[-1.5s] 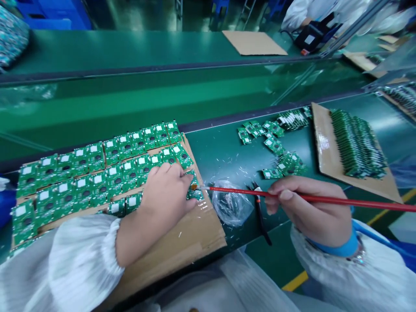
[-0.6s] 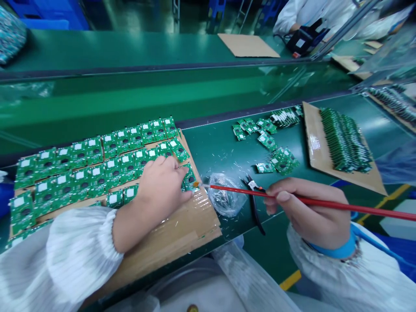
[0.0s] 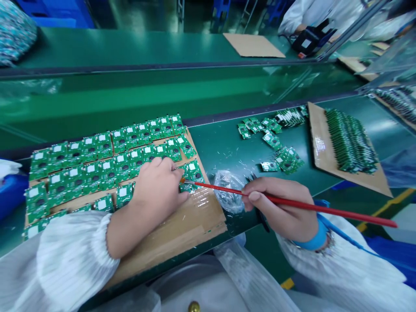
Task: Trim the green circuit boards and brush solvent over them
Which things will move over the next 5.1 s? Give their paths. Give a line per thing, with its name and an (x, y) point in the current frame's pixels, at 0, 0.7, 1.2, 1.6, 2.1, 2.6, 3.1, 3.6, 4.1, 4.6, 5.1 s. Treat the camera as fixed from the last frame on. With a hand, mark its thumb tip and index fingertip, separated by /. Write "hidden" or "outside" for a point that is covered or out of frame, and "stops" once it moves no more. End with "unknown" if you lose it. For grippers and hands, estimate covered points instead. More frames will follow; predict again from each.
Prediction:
long red-handled brush: (289, 203) (299, 211) (270, 236) (279, 248) (265, 253) (258, 272) (244, 274) (226, 300) (222, 268) (184, 308) (190, 307)
left hand: (184, 189)/(178, 175) (178, 193)/(173, 172) (168, 195)/(167, 176) (169, 196)/(167, 177) (158, 201)/(155, 181) (158, 199)/(155, 182) (142, 208)/(140, 184) (142, 207)/(141, 188) (131, 212)/(129, 186) (129, 215)/(128, 195) (126, 215)/(126, 193)
right hand: (250, 190)/(247, 202) (266, 200)/(263, 206) (231, 217)/(219, 224) (241, 228)/(227, 236) (219, 225)/(206, 233) (217, 240)/(200, 251) (203, 240)/(187, 252) (191, 256)/(172, 270) (193, 238)/(186, 254) (151, 254)/(145, 273) (171, 262)/(161, 285)

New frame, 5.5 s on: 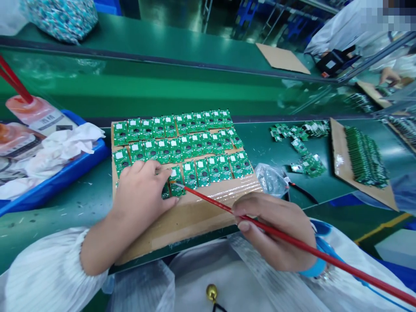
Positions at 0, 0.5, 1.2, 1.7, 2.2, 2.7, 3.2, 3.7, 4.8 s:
long red-handled brush: (294, 243) (291, 246) (267, 251) (274, 258) (255, 239) (234, 261) (237, 254) (212, 251) (215, 233)
left hand: (172, 193)/(169, 171) (173, 192)/(171, 173) (164, 201)/(159, 180) (165, 201)/(161, 179) (143, 207)/(137, 184) (145, 204)/(141, 185) (145, 204)/(142, 185) (130, 208)/(127, 188) (122, 211)/(119, 201)
right hand: (241, 217)/(235, 220) (247, 224)/(237, 231) (222, 226)/(212, 232) (239, 233)/(230, 245) (214, 221)/(211, 230) (191, 226)/(189, 241) (210, 230)/(208, 247) (171, 222)/(170, 236) (206, 219)/(203, 238)

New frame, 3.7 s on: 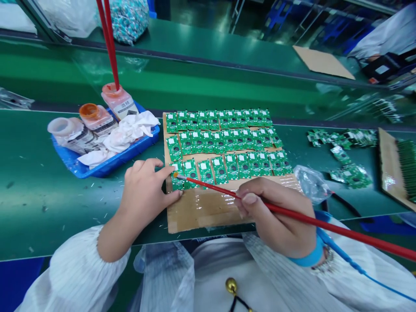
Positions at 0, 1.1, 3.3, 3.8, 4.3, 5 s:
long red-handled brush: (296, 216) (291, 205) hidden hidden hidden hidden
small stack of green circuit boards: (355, 175) (355, 175) (355, 175) (355, 175) (350, 161) (361, 165)
left hand: (174, 187)/(172, 170) (170, 188)/(166, 179) unknown
right hand: (243, 192)/(240, 205) (279, 193)/(275, 209) (374, 192)/(364, 190) (359, 164)/(361, 161) (344, 160)/(349, 155) (340, 172)/(358, 152)

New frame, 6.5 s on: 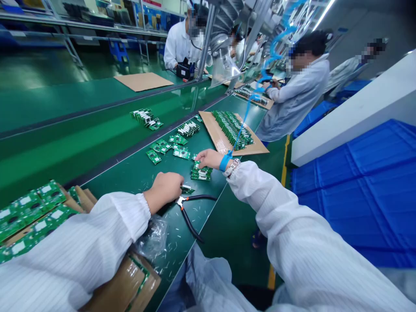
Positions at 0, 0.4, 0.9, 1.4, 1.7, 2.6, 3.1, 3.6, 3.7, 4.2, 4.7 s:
small stack of green circuit boards: (201, 172) (200, 173) (199, 175) (198, 168) (199, 169) (183, 174) (179, 177) (178, 177) (177, 178) (179, 177) (180, 178)
long stack of green circuit boards: (147, 119) (147, 119) (147, 119) (147, 119) (147, 119) (147, 119) (147, 119) (147, 119) (147, 119) (68, 154) (59, 161)
left hand: (182, 191)/(178, 187) (183, 192)/(179, 188) (183, 193)/(179, 189) (182, 193)/(179, 189) (183, 192)/(179, 188) (178, 185)/(173, 184) (176, 182)/(170, 179) (140, 177)/(133, 174) (118, 174)/(111, 172) (66, 162)/(60, 152) (63, 168)/(62, 153)
right hand: (193, 162)/(194, 161) (200, 165)/(192, 163) (199, 188)/(192, 164) (202, 174)/(193, 162) (202, 175)/(194, 161) (182, 179)/(176, 167) (179, 187)/(173, 166) (181, 185)/(174, 165) (182, 184)/(174, 166) stops

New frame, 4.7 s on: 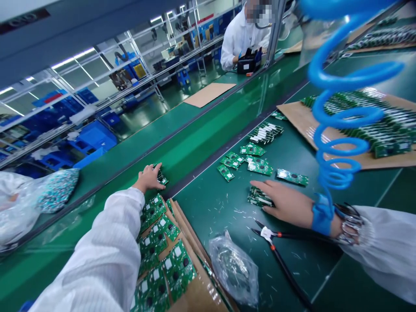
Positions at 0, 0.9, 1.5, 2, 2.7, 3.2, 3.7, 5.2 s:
long stack of green circuit boards: (160, 177) (143, 179) (137, 184) (129, 188) (138, 173) (208, 189) (207, 188) hidden
left hand: (161, 179)/(160, 167) (145, 183)/(144, 176) (140, 187)/(139, 181) (134, 192)/(132, 186) (143, 177)/(141, 169) (197, 205)/(212, 182) (200, 208)/(209, 180) unknown

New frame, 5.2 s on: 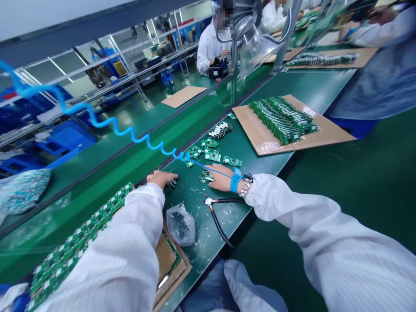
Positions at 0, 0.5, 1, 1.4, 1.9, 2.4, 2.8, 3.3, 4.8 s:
small stack of green circuit boards: (207, 176) (207, 176) (206, 176) (206, 177) outside outside outside outside hidden
right hand: (210, 183)/(204, 168) (206, 180)/(205, 171) (205, 178)/(204, 170) (203, 179)/(201, 169) outside/(84, 282) outside outside outside outside

